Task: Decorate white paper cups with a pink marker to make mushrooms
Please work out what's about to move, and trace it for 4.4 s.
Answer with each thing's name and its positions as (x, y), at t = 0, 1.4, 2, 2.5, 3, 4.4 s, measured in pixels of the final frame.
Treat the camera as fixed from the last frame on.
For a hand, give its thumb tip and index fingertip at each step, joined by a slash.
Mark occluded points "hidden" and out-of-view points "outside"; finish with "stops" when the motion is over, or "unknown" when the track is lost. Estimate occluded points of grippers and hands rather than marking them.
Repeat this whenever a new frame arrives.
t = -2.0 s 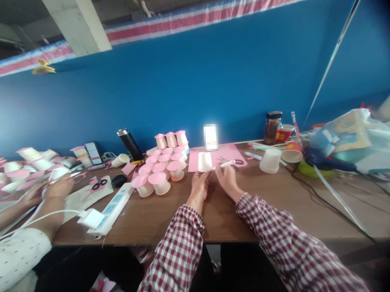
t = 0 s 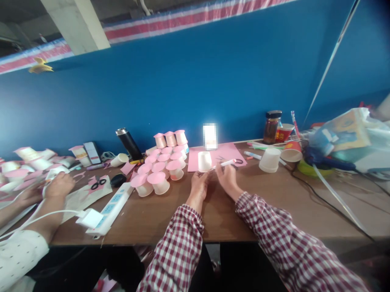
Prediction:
left hand: (211, 171)/(206, 169) (211, 170)/(206, 169) (207, 169)/(204, 168) (207, 169)/(205, 167) (209, 170)/(206, 168) (200, 166)/(199, 164)
right hand: (218, 163)/(216, 165) (218, 163)/(216, 166) (219, 161)/(216, 158) (216, 163)/(215, 159) (217, 160)/(216, 159) (221, 159)/(222, 156)

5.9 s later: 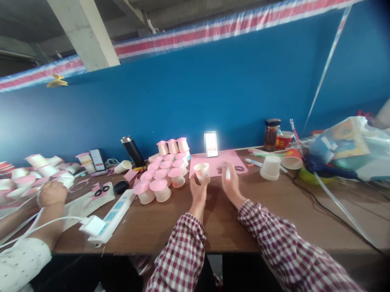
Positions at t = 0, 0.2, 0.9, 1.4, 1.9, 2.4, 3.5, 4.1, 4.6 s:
white and pink marker: (228, 174) (221, 176) (220, 176) (220, 177) (221, 177) (220, 178) (219, 179) stops
left hand: (208, 176)/(201, 171) (205, 174)/(205, 171) (204, 174)/(207, 171) (201, 173)/(207, 170) (195, 175)/(202, 171) (194, 175)/(201, 172) (202, 174)/(207, 171) stops
right hand: (223, 167)/(221, 162) (216, 171)/(215, 166) (213, 174)/(214, 167) (213, 175)/(214, 168) (215, 173)/(215, 167) (215, 174)/(214, 168) (213, 176)/(212, 169) (209, 178)/(212, 168) (208, 181)/(210, 168)

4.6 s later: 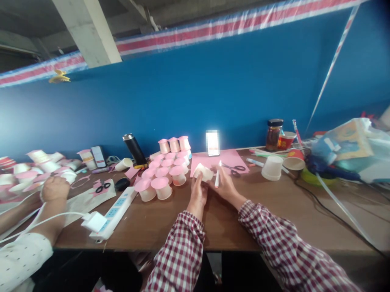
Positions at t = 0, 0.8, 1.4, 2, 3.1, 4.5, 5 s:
white and pink marker: (218, 178) (225, 172) (227, 171) (223, 174) stops
left hand: (201, 172)/(201, 169) (211, 176)/(201, 169) (215, 176)/(210, 173) (209, 174)/(210, 172) (196, 173)/(205, 170) (207, 175)/(208, 172) (207, 175)/(208, 173)
right hand: (209, 180)/(212, 167) (214, 172)/(220, 162) (215, 170)/(221, 162) (213, 173)/(216, 164) (215, 172)/(217, 165) (212, 174)/(216, 165) (212, 174)/(216, 165)

